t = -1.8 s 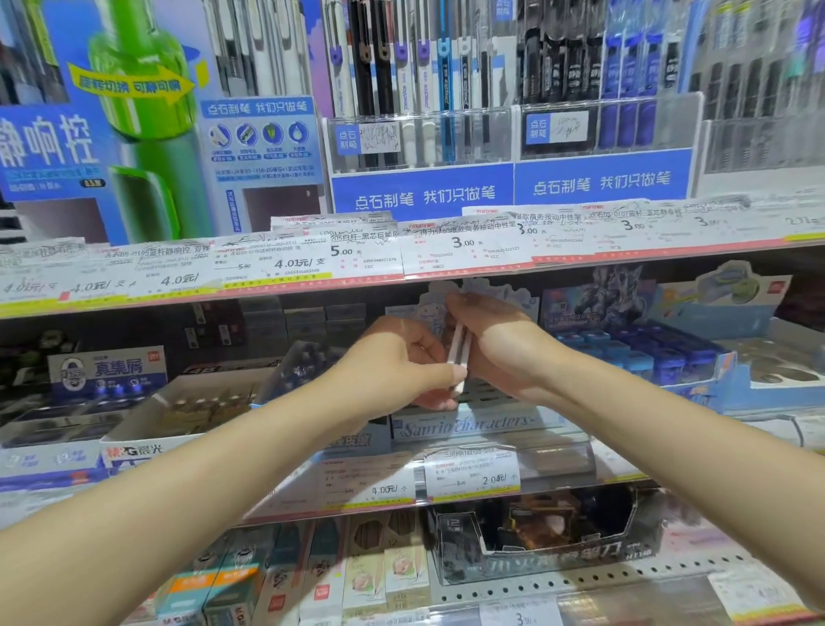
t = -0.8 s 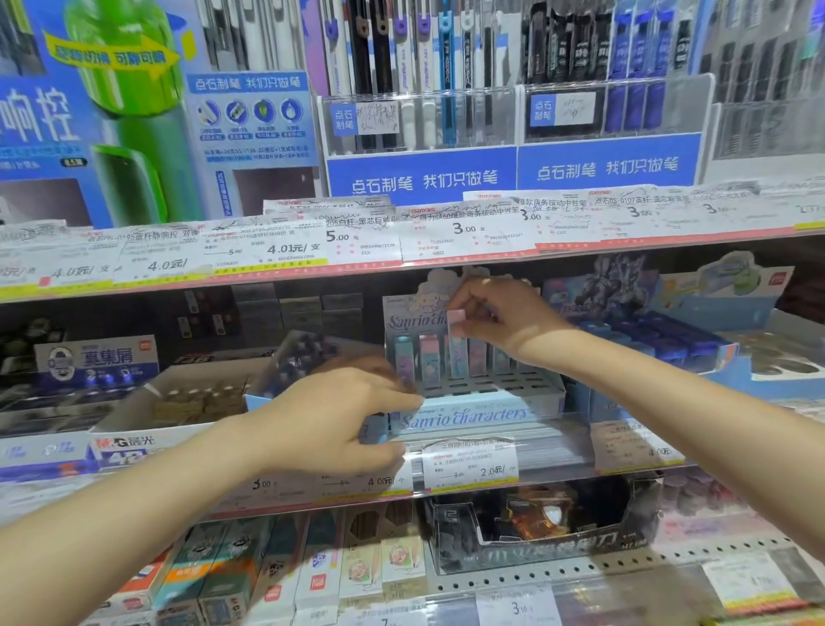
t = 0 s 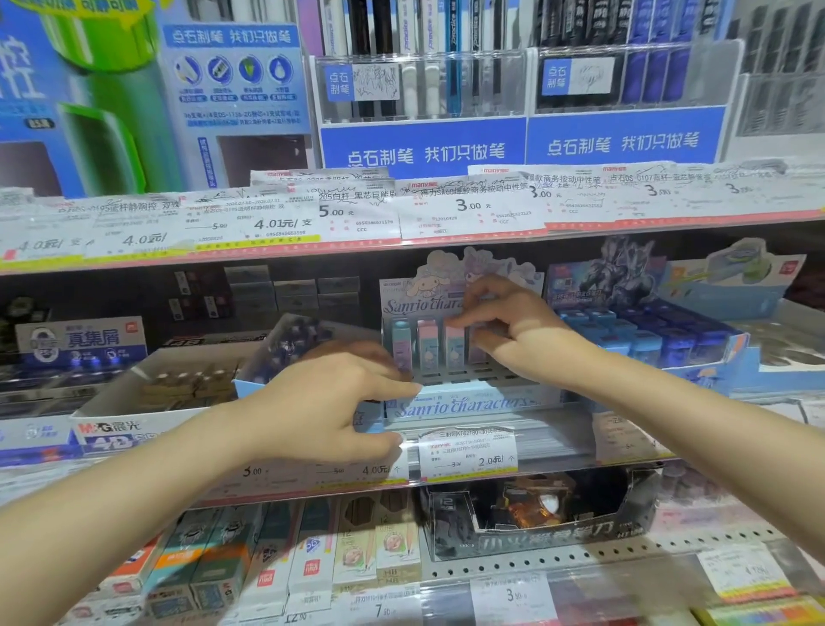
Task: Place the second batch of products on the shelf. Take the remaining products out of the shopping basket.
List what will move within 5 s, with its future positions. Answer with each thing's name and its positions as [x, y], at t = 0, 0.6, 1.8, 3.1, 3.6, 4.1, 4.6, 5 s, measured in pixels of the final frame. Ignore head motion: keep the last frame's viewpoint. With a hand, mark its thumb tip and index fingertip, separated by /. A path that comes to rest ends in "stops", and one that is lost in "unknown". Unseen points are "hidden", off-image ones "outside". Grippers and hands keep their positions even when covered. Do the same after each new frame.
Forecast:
pink eraser with purple top: hidden [471, 314] [483, 329] [483, 338] [478, 342] hidden hidden hidden
left hand: [404, 434]/[427, 385] [487, 354]/[461, 348] [419, 422]/[415, 401] [409, 420]/[430, 398] [416, 414]/[426, 386] outside outside outside
right hand: [469, 328]/[443, 327] [477, 282]/[473, 277] [482, 305]/[477, 292] [494, 309]/[476, 307] [505, 323]/[481, 327] [533, 599]/[513, 583] outside outside

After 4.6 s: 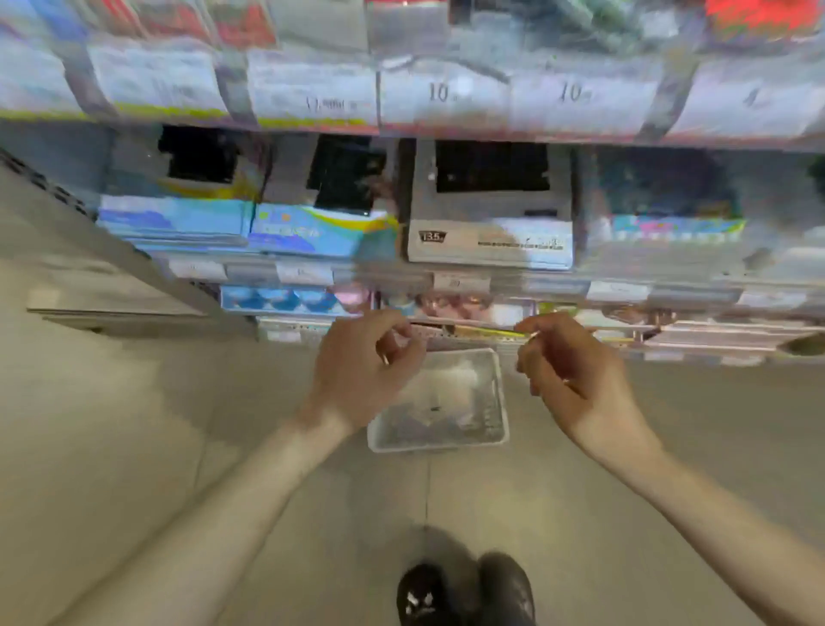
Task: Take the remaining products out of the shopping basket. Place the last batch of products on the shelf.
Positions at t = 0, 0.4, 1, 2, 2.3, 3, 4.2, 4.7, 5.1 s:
blue eraser with pink top: hidden hidden hidden [417, 430] [412, 431] [432, 393] hidden hidden hidden
pink eraser with teal top: hidden [453, 424] [453, 424] hidden hidden [464, 369] hidden hidden hidden
lilac eraser with teal top: hidden hidden [424, 434] [414, 406] [418, 406] [431, 369] hidden hidden hidden
left hand: [424, 342]/[418, 348] [415, 422]/[414, 400] [413, 425]/[431, 406] [424, 420]/[414, 414] [418, 421]/[415, 415] [442, 377]/[440, 383] unknown
right hand: [520, 348]/[504, 341] [465, 417]/[459, 406] [465, 421]/[447, 399] [464, 400]/[454, 390] [465, 404]/[456, 395] [443, 370]/[449, 379] unknown

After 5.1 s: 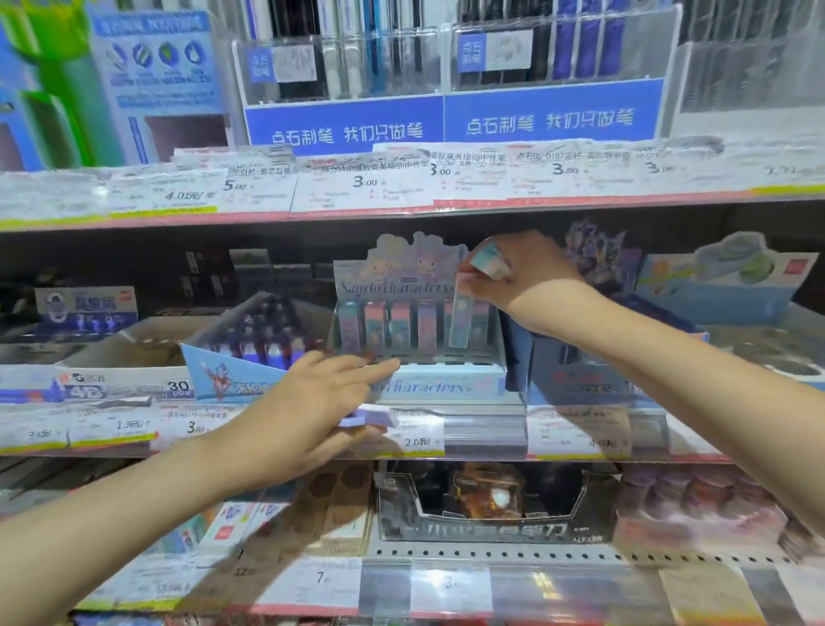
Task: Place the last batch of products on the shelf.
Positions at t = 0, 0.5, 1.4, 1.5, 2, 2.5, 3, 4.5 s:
blue eraser with pink top: [462, 314] [454, 320] [447, 330] stops
lilac eraser with blue top: hidden hidden hidden hidden [468, 275] [467, 296] [468, 321] [467, 327]
pink eraser with teal top: [491, 263] [479, 267] [459, 300] [460, 301] [490, 297] [495, 256] [477, 281] [486, 279]
lilac eraser with teal top: [369, 416] [376, 398] [374, 385] [374, 383] [379, 383] [381, 383] [379, 384] [355, 391]
left hand: [389, 415]/[369, 426] [385, 400]/[399, 368] [384, 394]/[406, 367] [383, 391]/[404, 375] [387, 393]/[380, 392] [383, 392]/[398, 380] [384, 395]/[393, 381] [352, 403]/[366, 385]
right hand: [454, 270]/[466, 267] [445, 279]/[471, 281] [449, 307]/[482, 310] [449, 310]/[480, 314] [459, 256]/[449, 278] [444, 290]/[453, 290] [458, 297]/[462, 300] [462, 240]/[464, 270]

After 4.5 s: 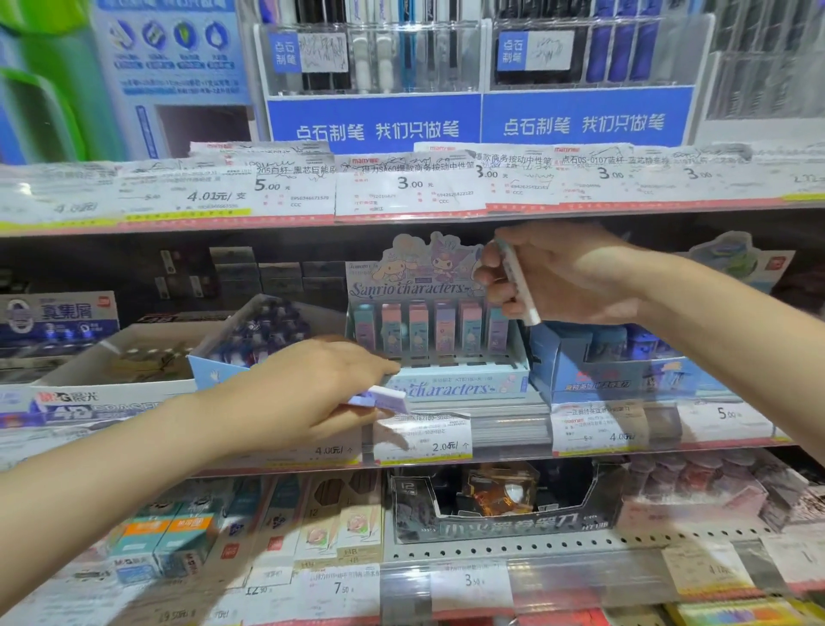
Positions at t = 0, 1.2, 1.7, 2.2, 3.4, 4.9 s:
pink eraser with teal top: [518, 281] [359, 327] [362, 341] hidden [363, 333] [363, 333]
lilac eraser with teal top: [382, 399] [336, 406] [340, 402] [364, 319] [396, 322] hidden
pink eraser with lavender top: hidden hidden [316, 406] [340, 335] [326, 388] [370, 316]
left hand: [382, 412]/[389, 391] [339, 415]/[351, 394] [339, 411]/[363, 382] [383, 342]/[353, 375] [356, 379]/[362, 386] [382, 299]/[410, 343]
right hand: [488, 242]/[496, 273] [350, 298]/[336, 284] [382, 318]/[364, 324] [356, 340]/[340, 319] [399, 311]/[383, 286] [401, 282]/[397, 275]

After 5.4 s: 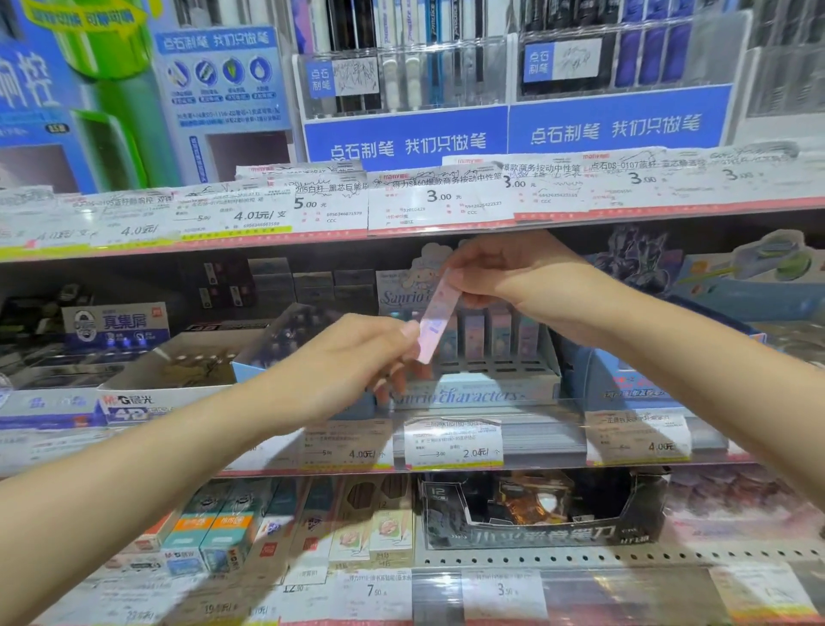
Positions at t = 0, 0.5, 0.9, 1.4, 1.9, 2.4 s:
pink eraser with lavender top: [437, 318] [453, 325] [450, 325] [448, 338] stops
left hand: [429, 326]/[437, 363] [389, 431]/[404, 394] [388, 431]/[405, 391] [386, 433]/[404, 394] [383, 433]/[404, 391] [393, 405]/[409, 375]
right hand: [444, 277]/[441, 276] [448, 289]/[434, 282] [444, 290]/[433, 287] [446, 310]/[437, 300] [482, 325]/[448, 327] [477, 333]/[449, 298]

